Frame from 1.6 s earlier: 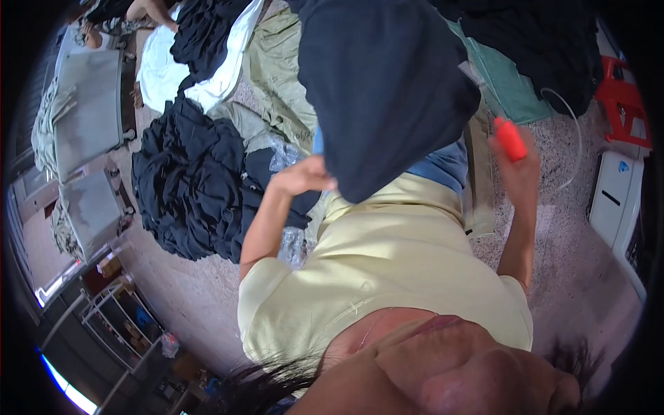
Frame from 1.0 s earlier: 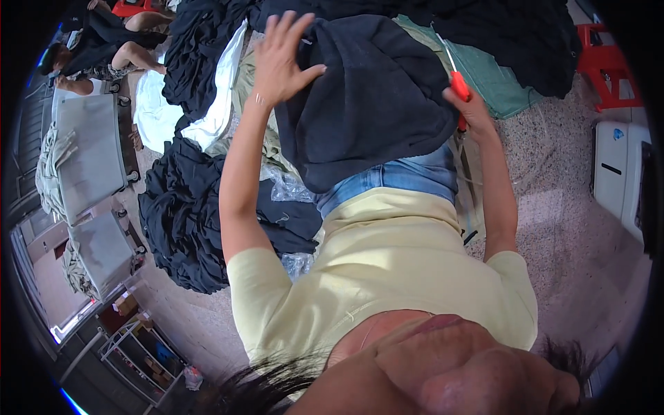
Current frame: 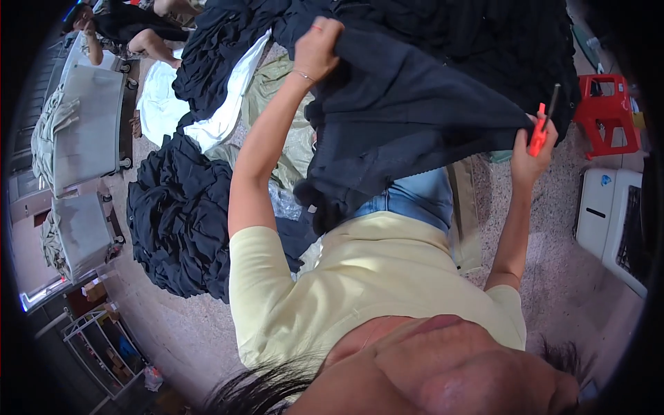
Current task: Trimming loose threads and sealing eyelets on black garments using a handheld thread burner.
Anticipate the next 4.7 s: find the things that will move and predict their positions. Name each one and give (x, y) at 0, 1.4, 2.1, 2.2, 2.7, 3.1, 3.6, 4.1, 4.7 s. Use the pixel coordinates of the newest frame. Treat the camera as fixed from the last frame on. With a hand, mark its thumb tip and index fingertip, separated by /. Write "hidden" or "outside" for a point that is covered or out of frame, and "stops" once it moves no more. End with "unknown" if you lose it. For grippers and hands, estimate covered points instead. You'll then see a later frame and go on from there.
red-handled thread burner: (541, 130) (480, 62) (356, 95) (352, 96) (391, 93) (387, 97) (418, 112) (459, 115) (485, 117)
black buttoned garment: (394, 114) (375, 151) (365, 155) (363, 156) (365, 150) (365, 150) (373, 149) (384, 149) (400, 142)
left hand: (332, 45)/(337, 30) (308, 98)/(306, 87) (301, 99)/(299, 90) (302, 99)/(299, 89) (324, 105)/(322, 94) (316, 99)/(314, 91) (340, 108)/(334, 95) (383, 108)/(383, 95) (409, 98)/(413, 85)
right hand: (526, 125)/(543, 113) (480, 79)/(482, 60) (361, 106)/(380, 96) (358, 107)/(377, 96) (393, 106)/(408, 97) (395, 111)/(409, 101) (418, 123)/(428, 116) (460, 124)/(456, 115) (481, 127)/(475, 123)

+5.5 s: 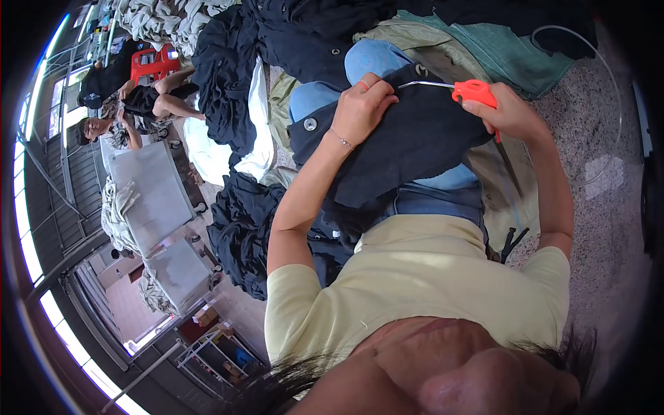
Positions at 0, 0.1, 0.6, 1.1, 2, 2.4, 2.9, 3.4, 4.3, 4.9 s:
red-handled thread burner: (465, 90) (478, 81) (506, 90) (517, 91) (496, 79) (484, 78) (467, 62) (331, 41) (234, 137) (171, 104)
black buttoned garment: (399, 140) (401, 138) (408, 139) (399, 158) hidden hidden hidden hidden hidden hidden
black buttoned garment: (306, 50) (306, 50) (306, 50) (306, 50) (306, 50) (310, 52) (301, 52) (238, 128) (283, 150) (223, 163)
left hand: (396, 98)/(391, 88) (406, 96)/(399, 82) (419, 81)/(416, 68) (382, 215)/(366, 151) (326, 84)/(326, 77) (337, 63)/(335, 58) (341, 50)/(337, 46) (384, 171)/(364, 161) (270, 93)/(259, 90) (137, 171)/(131, 170)
right hand: (467, 104)/(474, 107) (477, 96)/(481, 103) (502, 100)/(510, 112) (514, 97)/(511, 105) (486, 90)/(490, 82) (477, 84)/(478, 72) (456, 68)/(461, 60) (326, 69)/(328, 41) (272, 156)/(239, 147) (202, 132)/(175, 105)

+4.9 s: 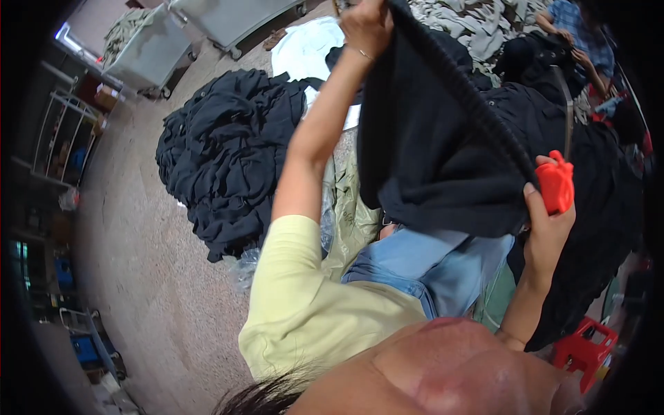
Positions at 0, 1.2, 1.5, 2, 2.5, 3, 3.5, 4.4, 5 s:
red-handled thread burner: (558, 172) (534, 279) (563, 281) (528, 306) (522, 316) (451, 278) (424, 237) (453, 284) (465, 316)
black buttoned garment: (441, 145) (467, 251) (489, 238) (459, 233) (449, 230) (443, 220) (443, 219) (445, 226) (462, 240)
left hand: (383, 2)/outside (469, 255)/(481, 239) (513, 173)/(518, 167) (402, 227)/(409, 224) (368, 195)/(391, 218) (372, 172)/(368, 165) (378, 179)/(377, 163) (383, 188)/(391, 184) (431, 249)/(436, 252)
right hand: (530, 185)/(546, 157) (518, 278)/(544, 266) (550, 264)/(572, 267) (514, 297)/(530, 299) (510, 314)/(523, 301) (454, 286)/(463, 258) (421, 249)/(436, 249) (444, 290)/(455, 290) (457, 321)/(467, 321)

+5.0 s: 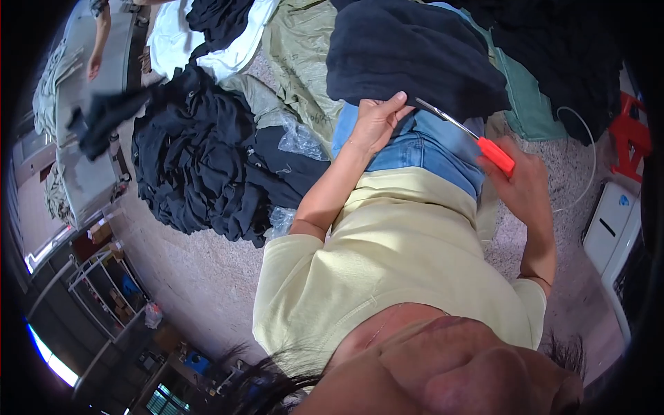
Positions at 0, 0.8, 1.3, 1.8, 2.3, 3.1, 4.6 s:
red-handled thread burner: (488, 148) (552, 134) (464, 94) (592, 76) (486, 77) (528, 113) (485, 110)
black buttoned garment: (413, 60) (413, 58) (407, 51) (454, 52) (411, 29) (405, 56) (418, 55)
left hand: (398, 91)/(407, 90) (228, 58)/(246, 33) (430, 124)/(429, 117) (372, 39)/(347, 17) (342, 48)/(331, 39) (346, 71)/(340, 58) (403, 80)/(401, 66)
right hand: (480, 159)/(494, 153) (537, 130)/(544, 119) (470, 102)/(483, 70) (565, 73)/(567, 63) (482, 82)/(491, 62) (521, 124)/(524, 93) (478, 121)/(487, 118)

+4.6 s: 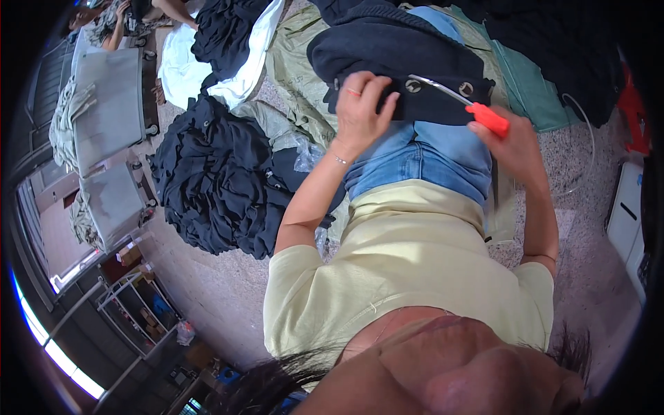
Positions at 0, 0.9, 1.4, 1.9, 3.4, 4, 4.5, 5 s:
red-handled thread burner: (478, 112) (483, 122) (527, 142) (541, 139) (549, 151) (564, 159) (541, 128) (525, 92)
black buttoned garment: (405, 67) (410, 66) (408, 68) (410, 67) (399, 60) (409, 68) (366, 57) outside
left hand: (395, 95)/(390, 82) (404, 92)/(401, 84) (456, 96)/(458, 85) (485, 98)/(488, 80) (489, 94)/(493, 93) (471, 100)/(490, 44) (299, 30)/(324, 15) outside
right hand: (471, 126)/(483, 120) (480, 136)/(491, 132) (519, 151)/(520, 140) (530, 144)/(526, 136) (542, 160)/(543, 166) (554, 160)/(551, 155) (531, 132)/(531, 126) (514, 93)/(515, 94)

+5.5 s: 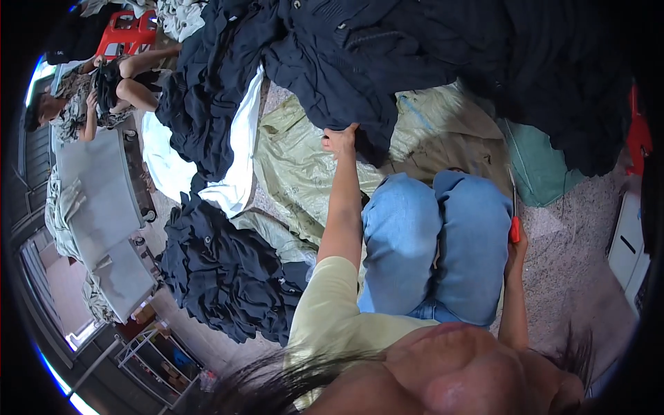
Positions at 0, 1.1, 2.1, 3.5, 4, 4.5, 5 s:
red-handled thread burner: (515, 222) (583, 274) (557, 255) (447, 348) (483, 334) (483, 322) (506, 344)
black buttoned garment: (342, 93) (431, 228) (438, 251) (416, 293) (417, 310) (421, 290) (435, 285)
left hand: (357, 126)/(324, 131) (439, 395)/(457, 365) (378, 292)/(356, 288) (348, 264)/(335, 267) (343, 289)/(344, 295) (390, 285)/(377, 288) (417, 297)/(414, 283)
right hand: (514, 224)/(508, 216) (569, 271)/(575, 251) (538, 259)/(551, 243) (445, 355)/(471, 347) (468, 347)/(492, 332) (474, 337)/(492, 318) (498, 351)/(516, 343)

